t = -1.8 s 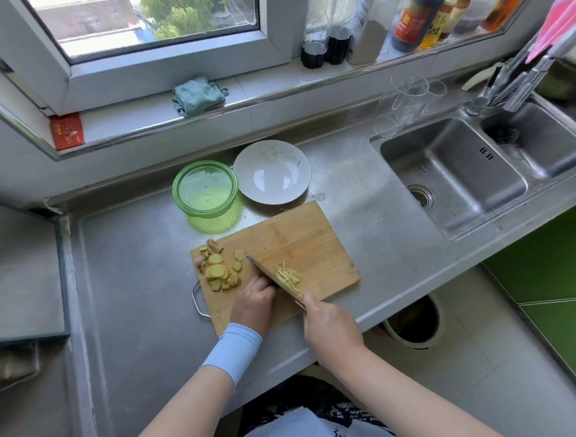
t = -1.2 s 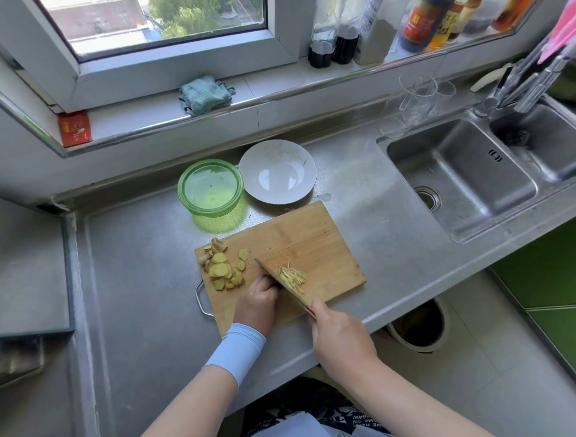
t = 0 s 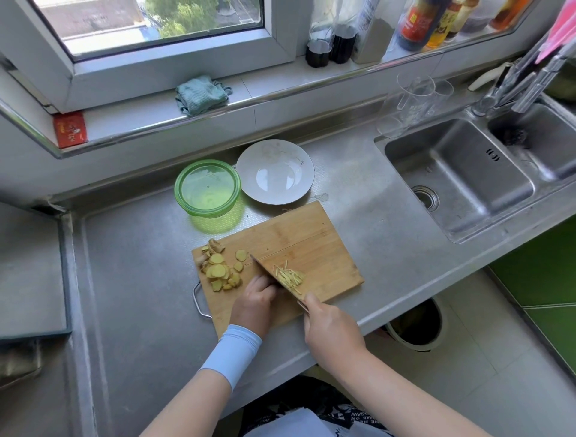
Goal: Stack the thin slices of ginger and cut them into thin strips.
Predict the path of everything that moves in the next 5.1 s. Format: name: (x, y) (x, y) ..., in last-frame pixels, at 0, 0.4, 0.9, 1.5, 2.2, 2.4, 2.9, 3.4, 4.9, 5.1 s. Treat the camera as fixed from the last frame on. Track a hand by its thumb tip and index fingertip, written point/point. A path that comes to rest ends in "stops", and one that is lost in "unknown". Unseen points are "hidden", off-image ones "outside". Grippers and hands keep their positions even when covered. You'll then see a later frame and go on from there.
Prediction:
steel cleaver: (275, 278) (275, 277) (277, 283) (279, 285) (273, 279) (281, 289) (271, 275) (276, 288) (272, 280) (277, 287)
right hand: (308, 312)/(308, 308) (310, 312)/(306, 304) (314, 317)/(309, 310) (311, 318)/(309, 311) (305, 311)/(302, 304) (316, 321)/(313, 317) (303, 307)/(300, 290) (313, 322)/(307, 301) (302, 312)/(302, 307) (307, 316)/(306, 312)

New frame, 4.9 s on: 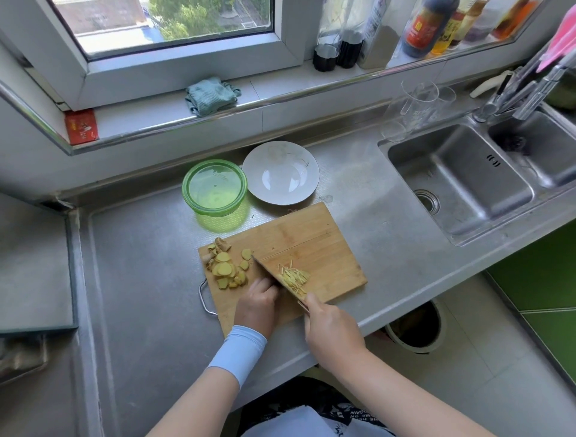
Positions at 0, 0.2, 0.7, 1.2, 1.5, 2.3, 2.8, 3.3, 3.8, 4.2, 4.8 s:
steel cleaver: (278, 278) (283, 286) (278, 280) (277, 284) (276, 282) (277, 282) (276, 280) (273, 278) (273, 278) (281, 289) (288, 294)
left hand: (274, 293)/(279, 296) (273, 292)/(277, 294) (273, 294)/(278, 294) (267, 296)/(273, 297) (266, 301)/(274, 296) (269, 295)/(275, 298) (266, 302)/(275, 296) (269, 298)/(274, 298) (264, 299)/(271, 300) (264, 306)/(274, 297) (268, 302)/(273, 297)
right hand: (307, 310)/(307, 306) (313, 315)/(312, 311) (309, 311)/(308, 309) (314, 318)/(307, 298) (312, 316)/(306, 303) (310, 315)/(307, 302) (307, 312)/(304, 302) (304, 308)/(301, 296) (305, 310)/(302, 294) (311, 320)/(309, 305) (318, 325)/(320, 323)

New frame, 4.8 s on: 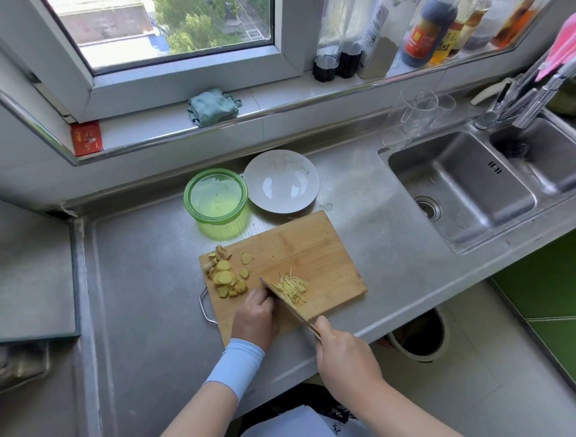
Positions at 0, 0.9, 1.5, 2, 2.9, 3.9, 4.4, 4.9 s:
steel cleaver: (287, 304) (275, 291) (272, 291) (274, 292) (272, 289) (273, 295) stops
left hand: (268, 311)/(273, 305) (269, 304)/(272, 306) (267, 314)/(273, 308) (268, 308)/(273, 307) (264, 313)/(272, 309) (260, 319)/(270, 310) stops
right hand: (317, 335)/(319, 333) (307, 320)/(305, 311) (305, 323)/(303, 314) (306, 323)/(304, 316) (299, 319)/(299, 309) (306, 328)/(302, 321) stops

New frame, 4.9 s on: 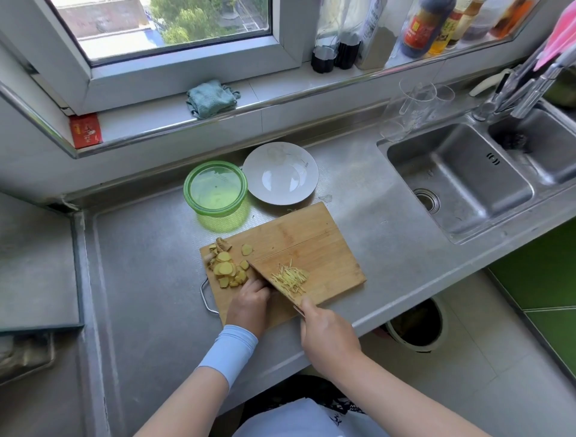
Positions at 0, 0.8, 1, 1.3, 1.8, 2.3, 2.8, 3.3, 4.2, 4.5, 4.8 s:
steel cleaver: (273, 284) (270, 281) (286, 298) (272, 284) (271, 283) (283, 297) (285, 299) (286, 298) (279, 296) (270, 288) (282, 298)
left hand: (261, 306)/(271, 298) (267, 295)/(269, 298) (261, 300)/(269, 293) (268, 296)/(271, 297) (270, 296)/(273, 297) (261, 304)/(269, 293) (266, 295)/(270, 294) stops
right hand: (305, 315)/(303, 309) (303, 313)/(300, 301) (318, 327)/(320, 329) (305, 315)/(301, 307) (302, 313)/(303, 310) (315, 327)/(316, 327) (314, 329)/(319, 331) (314, 328)/(315, 324) (311, 323)/(309, 319) (301, 316)/(300, 309) (312, 328)/(312, 321)

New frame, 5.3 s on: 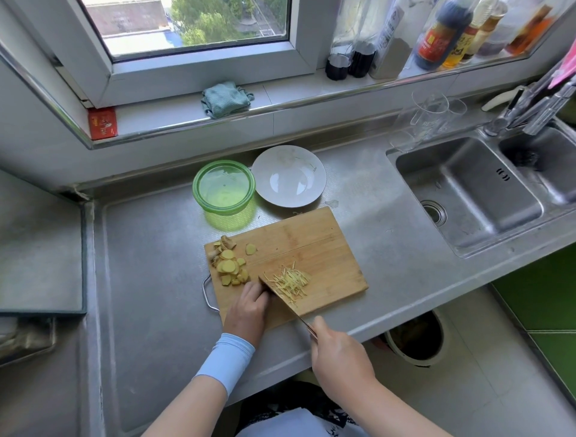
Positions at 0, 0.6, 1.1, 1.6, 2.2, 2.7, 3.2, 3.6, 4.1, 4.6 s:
steel cleaver: (285, 303) (273, 293) (275, 295) (273, 294) (273, 295) (276, 297) (280, 303) (274, 296) stops
right hand: (314, 333)/(315, 332) (304, 325)/(304, 315) (307, 328)/(304, 318) (302, 326)/(304, 324) (303, 326)/(304, 326) (306, 329)/(308, 328) (309, 334)/(312, 332) (304, 328)/(306, 328) stops

